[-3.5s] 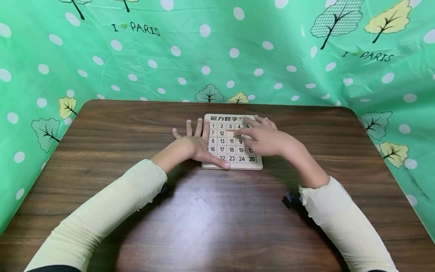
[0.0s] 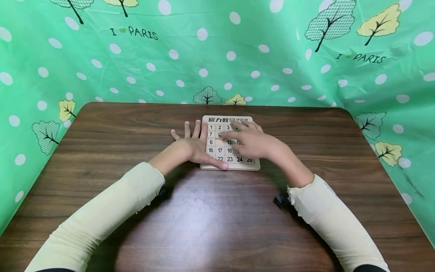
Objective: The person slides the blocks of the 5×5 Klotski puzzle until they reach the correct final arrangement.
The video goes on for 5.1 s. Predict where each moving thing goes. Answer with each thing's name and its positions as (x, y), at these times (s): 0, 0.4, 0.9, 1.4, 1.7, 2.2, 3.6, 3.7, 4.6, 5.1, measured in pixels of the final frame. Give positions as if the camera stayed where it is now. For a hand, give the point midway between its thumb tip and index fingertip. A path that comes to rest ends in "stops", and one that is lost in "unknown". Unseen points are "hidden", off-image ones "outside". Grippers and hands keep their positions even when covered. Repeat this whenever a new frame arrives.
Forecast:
wooden number tile 12: (220, 135) (220, 142) (220, 142) (220, 142) (220, 142) (220, 142) (220, 142) (220, 142) (211, 143) (211, 142)
right hand: (233, 141) (232, 148) (226, 142) (222, 147) (222, 143) (227, 143) (253, 146) (252, 148) (225, 149) (238, 148)

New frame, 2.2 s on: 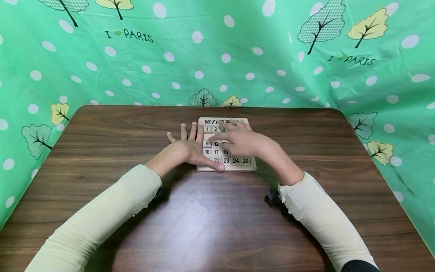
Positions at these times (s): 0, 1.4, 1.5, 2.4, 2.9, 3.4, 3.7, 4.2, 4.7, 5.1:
wooden number tile 12: (216, 144) (216, 144) (216, 144) (208, 144) stops
wooden number tile 11: hidden (235, 144) (235, 144) hidden hidden (234, 144) (229, 144) (225, 144) stops
right hand: (223, 144) (248, 147) (248, 149) (221, 150) (233, 149) (245, 148) (241, 151) (244, 158) (242, 151) (241, 157)

